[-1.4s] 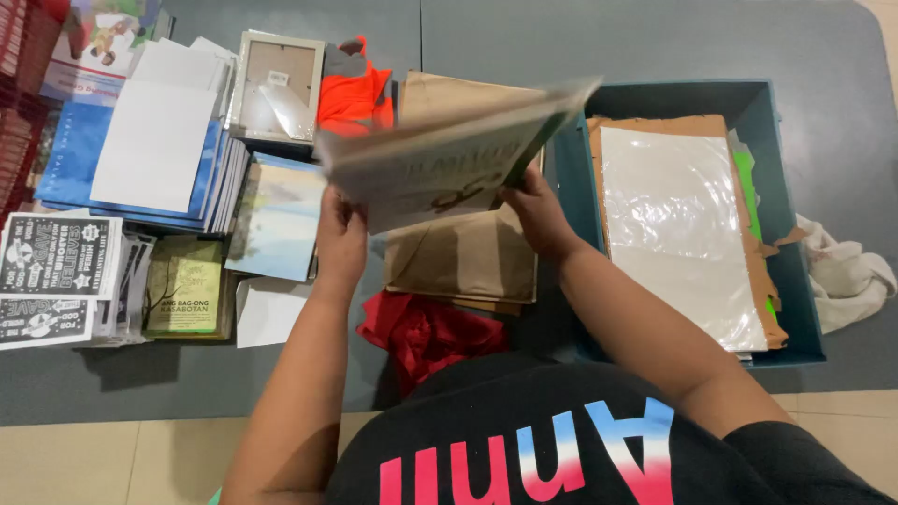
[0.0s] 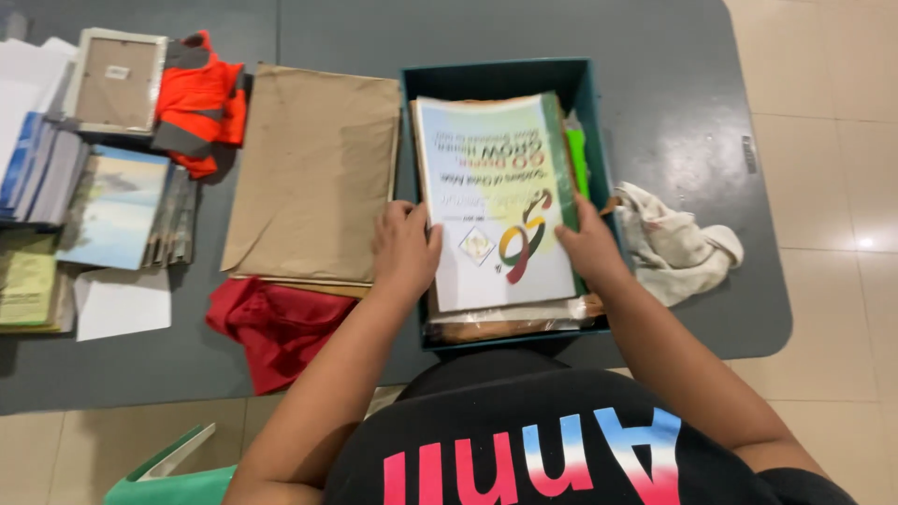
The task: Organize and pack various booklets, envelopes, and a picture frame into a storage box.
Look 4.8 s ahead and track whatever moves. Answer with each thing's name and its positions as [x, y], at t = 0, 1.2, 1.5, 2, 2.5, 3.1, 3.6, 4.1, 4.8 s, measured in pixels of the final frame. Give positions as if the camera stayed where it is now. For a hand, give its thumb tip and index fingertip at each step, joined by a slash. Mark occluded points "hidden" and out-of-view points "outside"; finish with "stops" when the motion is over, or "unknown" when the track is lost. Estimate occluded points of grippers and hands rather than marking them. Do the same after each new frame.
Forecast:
stack of printed certificates: [494, 201] [547, 219] [547, 219] [547, 219] [547, 219] hidden hidden hidden hidden
light brown envelope: [314, 174] [323, 162] [311, 171] [266, 144] [392, 130] [473, 179] [487, 189] stops
cream envelope: hidden hidden hidden [164, 119] [164, 119] [164, 119] [164, 119] [238, 153] [157, 108]
left hand: [438, 228]/[427, 211] [276, 222]/[252, 201] [275, 221]/[269, 211] [227, 207]/[229, 173] [343, 210]/[332, 173] [426, 240]/[387, 187] [357, 221]/[317, 177] [265, 215]/[239, 195] [189, 179]/[166, 136]
right hand: [556, 229]/[572, 194] [383, 220]/[406, 189] [386, 216]/[408, 186] [376, 191]/[390, 170] [490, 195]/[504, 151] [545, 222]/[555, 185] [407, 208]/[416, 165] [366, 206]/[396, 186] [379, 181]/[392, 175]

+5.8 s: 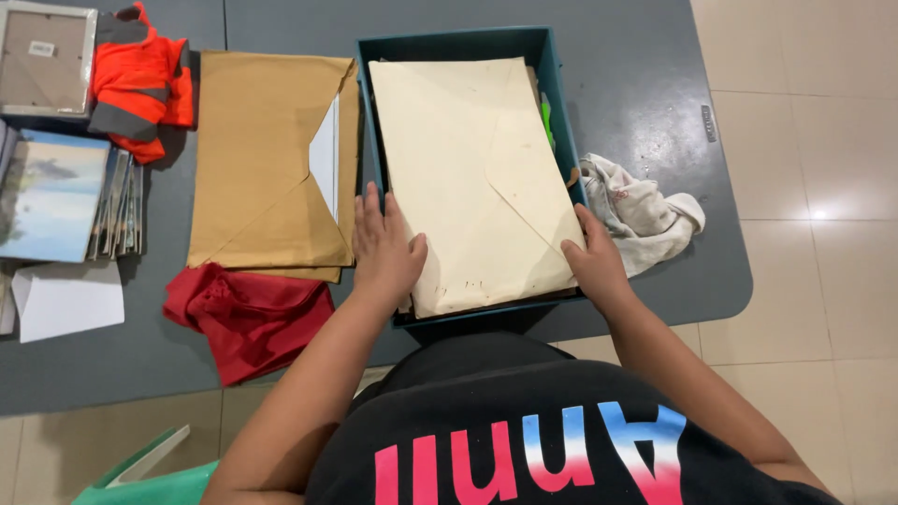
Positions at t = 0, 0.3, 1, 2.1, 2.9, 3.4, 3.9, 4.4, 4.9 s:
large manila envelope: [274, 160] [274, 160] [311, 158] [312, 113] [447, 162] [442, 46] stops
small manila envelope: hidden hidden hidden [258, 180] [258, 180] [258, 180] [329, 178] [278, 120] [423, 146]
left hand: [421, 235]/[387, 196] [414, 228]/[379, 190] [269, 215]/[245, 200] [270, 185]/[250, 149] [393, 227]/[354, 191] [292, 204]/[259, 177] [251, 206]/[230, 197] [207, 171]/[203, 150] [365, 207]/[351, 191]
right hand: [564, 241]/[578, 209] [543, 230]/[546, 191] [370, 208]/[392, 184] [427, 160]/[427, 127] [533, 194]/[538, 148] [342, 206]/[343, 176] [370, 197]/[378, 193] [348, 154]/[352, 125] [497, 173]/[496, 144]

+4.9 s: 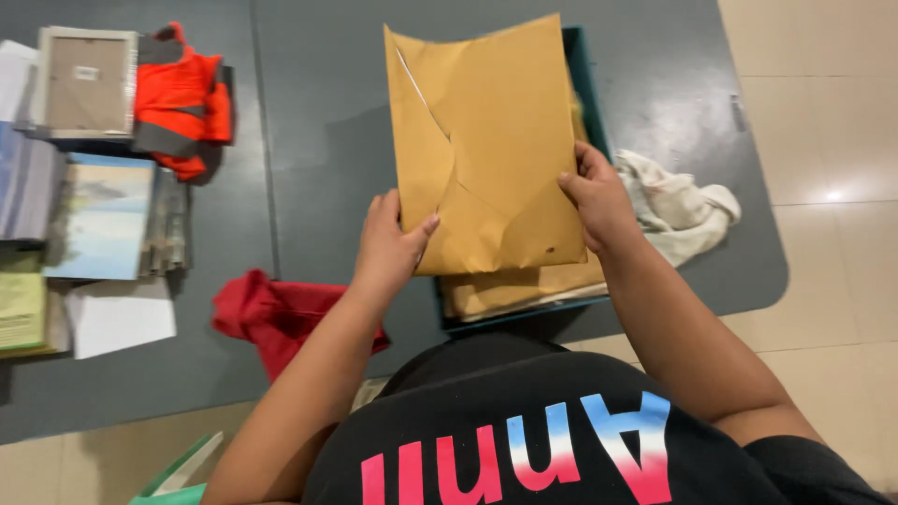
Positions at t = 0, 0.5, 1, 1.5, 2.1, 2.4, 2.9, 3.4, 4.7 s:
small manila envelope: [487, 151] [511, 178] [561, 163] stops
stack of landscape-cover booklets: [107, 217] [107, 217] [107, 217] [107, 217] [81, 188] [116, 189] [96, 181] [73, 218] [69, 146]
left hand: [431, 216]/[413, 201] [462, 241]/[412, 205] [434, 240]/[386, 203] [217, 234]/[174, 230] [150, 230]/[182, 234] [204, 211]/[225, 224] [225, 240]/[181, 196] [240, 256]/[191, 213] [176, 213]/[212, 167]
right hand: [560, 173]/[555, 143] [566, 184]/[582, 141] [453, 207]/[445, 159] [279, 207]/[295, 195] [258, 182]/[271, 184] [251, 203]/[276, 192] [276, 212]/[267, 188] [273, 240]/[259, 188] [305, 196]/[305, 158]

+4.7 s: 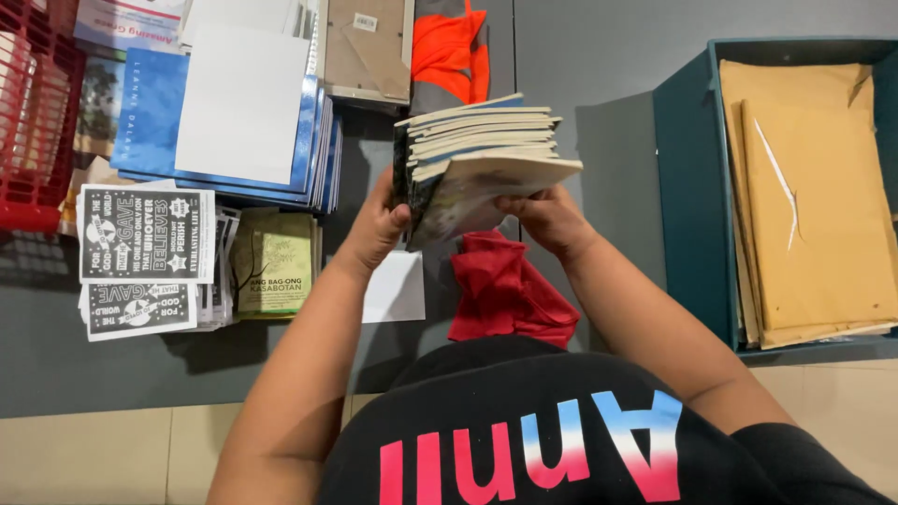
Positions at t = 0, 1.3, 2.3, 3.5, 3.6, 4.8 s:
stack of landscape-cover booklets: [480, 166] [464, 202] [517, 214] [757, 272] [758, 274] [766, 282]
left hand: [403, 207]/[416, 159] [449, 239]/[420, 191] [472, 190]/[455, 180] [702, 270]/[680, 215] [697, 272]/[681, 219] [488, 256]/[465, 214]
right hand: [506, 201]/[501, 161] [484, 225]/[498, 165] [535, 198]/[537, 172] [716, 256]/[717, 224] [722, 258]/[739, 217] [512, 304]/[506, 251]

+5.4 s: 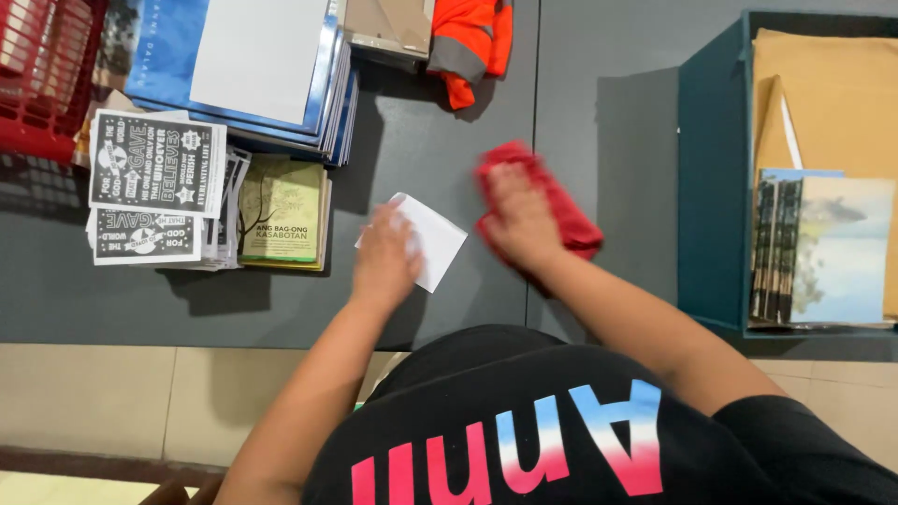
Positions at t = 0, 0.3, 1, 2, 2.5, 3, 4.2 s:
red cloth: [540, 203] [477, 175] [532, 265] [816, 294] [874, 245] [510, 226] [455, 195]
folded white paper: [421, 241] [391, 257] [486, 202] [827, 208] [871, 222] outside outside
left hand: [420, 267]/[419, 236] [379, 251]/[357, 203] [451, 189]/[453, 176] [779, 247]/[796, 220] [782, 249]/[792, 215] [463, 209]/[460, 179] [282, 229]/[272, 217]
right hand: [490, 219]/[495, 169] [434, 207]/[415, 168] [531, 246]/[540, 187] [832, 246]/[831, 223] outside [512, 199]/[507, 155] [326, 215]/[331, 215]

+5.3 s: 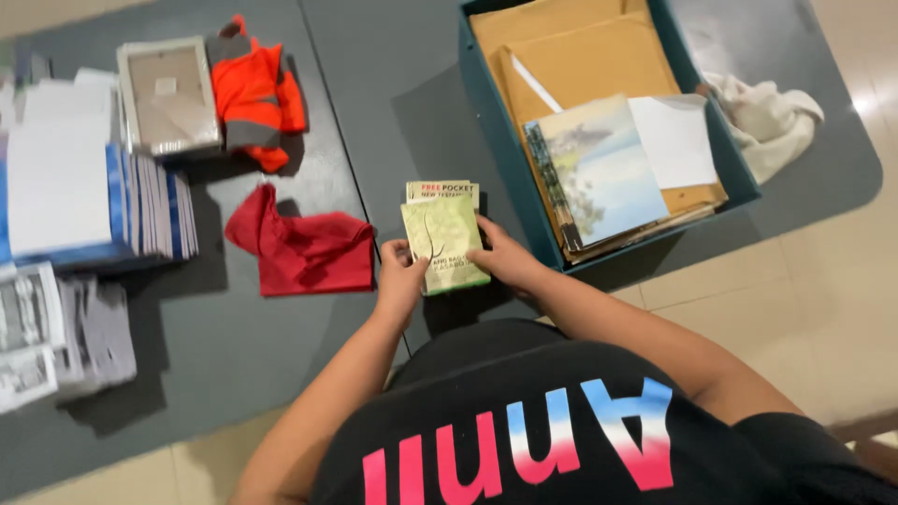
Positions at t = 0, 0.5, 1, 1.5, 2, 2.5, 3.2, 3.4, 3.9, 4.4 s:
green tree-cover booklet: [445, 244] [527, 128] [585, 22] [537, 94] [544, 127] stops
Free Pocket New Testament booklet: [442, 192] [478, 205] [478, 205] [478, 205] [439, 249] [433, 280] [544, 52] [548, 109] [528, 132] [551, 77]
left hand: [426, 258]/[409, 244] [473, 197]/[463, 170] [536, 179]/[523, 148] [506, 155]/[490, 133] [408, 250]/[387, 240] [414, 283]/[396, 267] [484, 68]/[447, 26] [489, 109]/[475, 98] [479, 139]/[463, 129] [392, 170]/[376, 164]
right hand: [465, 259]/[471, 219] [563, 151]/[561, 101] [582, 35]/[545, 3] [518, 93]/[493, 68] [447, 237]/[438, 232] [445, 277]/[440, 272] [564, 42]/[546, 12] [553, 88]/[520, 73] [512, 107]/[498, 100] [420, 179]/[422, 158]

